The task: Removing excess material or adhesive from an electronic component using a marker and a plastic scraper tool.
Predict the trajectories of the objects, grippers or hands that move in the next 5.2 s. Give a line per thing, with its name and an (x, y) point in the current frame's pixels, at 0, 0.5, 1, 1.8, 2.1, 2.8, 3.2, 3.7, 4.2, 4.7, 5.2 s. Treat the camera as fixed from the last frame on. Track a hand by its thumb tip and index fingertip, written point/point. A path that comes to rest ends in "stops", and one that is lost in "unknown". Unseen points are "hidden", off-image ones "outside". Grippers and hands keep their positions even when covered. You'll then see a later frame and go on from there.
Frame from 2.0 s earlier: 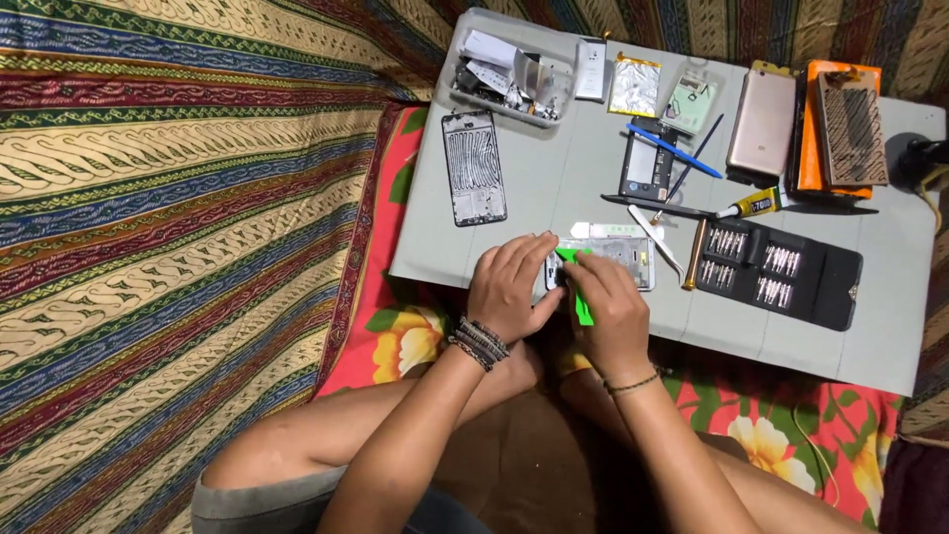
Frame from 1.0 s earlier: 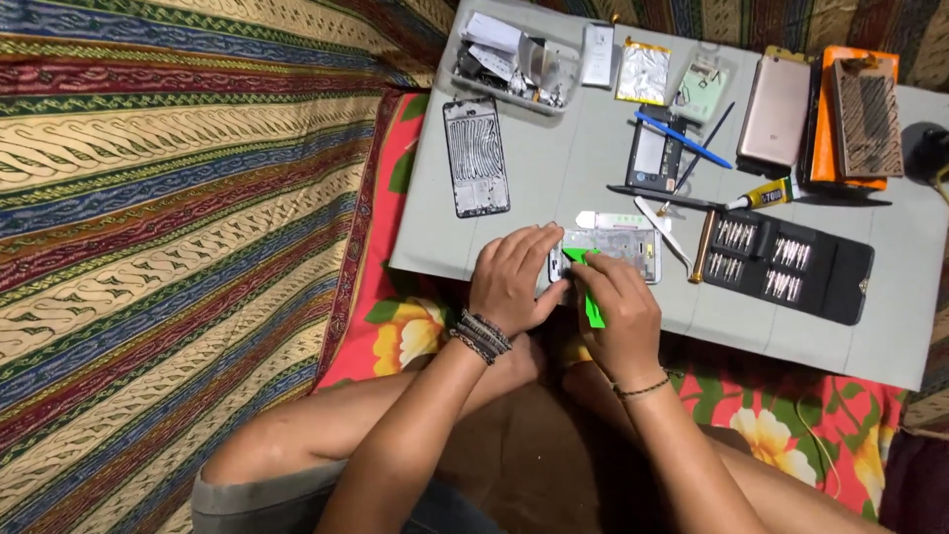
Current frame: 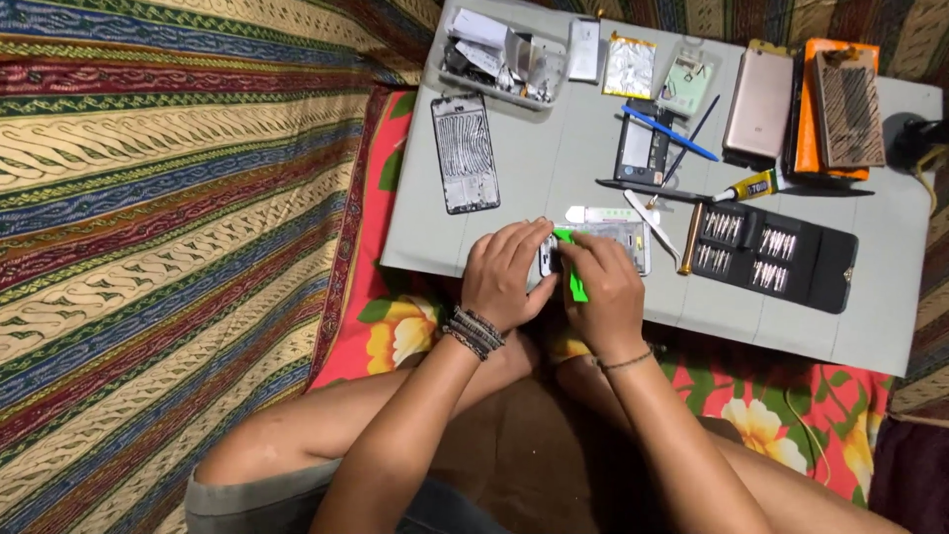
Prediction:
green plastic scraper: (572, 263) (569, 265) (570, 265) (577, 253) (578, 254) (581, 282) (586, 252) (576, 269) (578, 265) (583, 296) (646, 272)
right hand: (566, 262)/(562, 249) (561, 268)/(559, 251) (567, 277)/(560, 251) (571, 252)/(561, 243) (571, 253)/(564, 245) (574, 277)/(564, 269) (579, 250)/(567, 241) (573, 274)/(560, 260) (573, 265)/(562, 259) (575, 298)/(565, 286) (627, 275)/(619, 260)

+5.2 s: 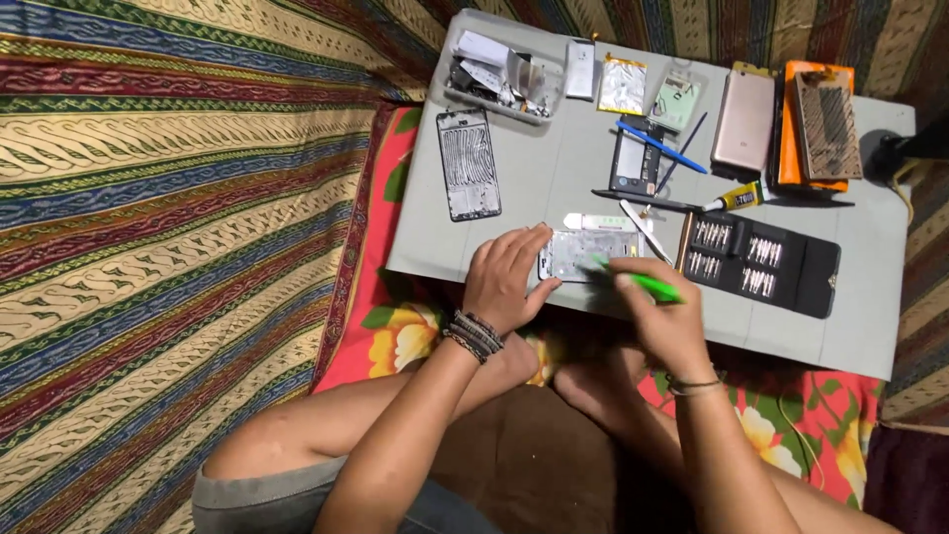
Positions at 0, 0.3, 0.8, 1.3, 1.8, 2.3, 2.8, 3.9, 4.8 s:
green plastic scraper: (638, 279) (651, 251) (597, 259) (573, 267) (534, 253) (539, 242) (545, 244) (550, 255) (538, 272)
left hand: (559, 282)/(549, 233) (544, 267)/(549, 231) (540, 255)/(533, 243) (567, 302)/(585, 276) (532, 247)/(527, 252) (540, 243)/(536, 241) (554, 244)/(544, 241) (564, 254)/(552, 253) (550, 275)/(536, 276)
right hand: (620, 282)/(611, 267) (648, 245)/(644, 230) (587, 249)/(590, 242) (577, 275)/(588, 241) (590, 262)/(595, 248) (590, 260)/(595, 247) (591, 259)/(596, 248) (561, 275)/(593, 252) (561, 273)/(595, 251)

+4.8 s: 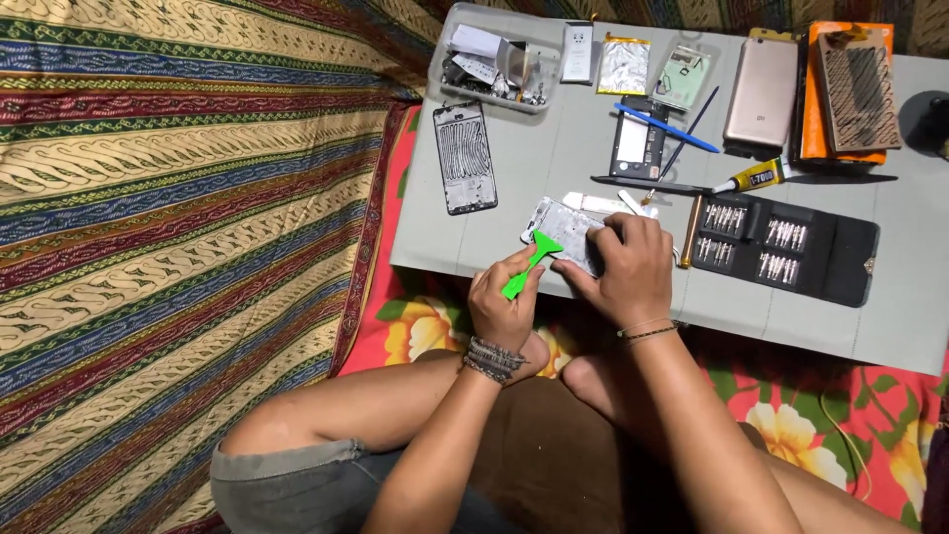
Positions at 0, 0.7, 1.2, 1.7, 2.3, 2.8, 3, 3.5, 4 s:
green plastic scraper: (531, 263) (528, 269) (527, 268) (535, 270) (541, 250) (547, 247) stops
left hand: (543, 266)/(529, 267) (544, 270)/(529, 274) (538, 266)/(524, 272) (547, 278)/(531, 281) (527, 278)/(534, 247) (530, 279)/(533, 241) (531, 283)/(534, 242) (528, 291)/(531, 246) (528, 281)/(532, 238)

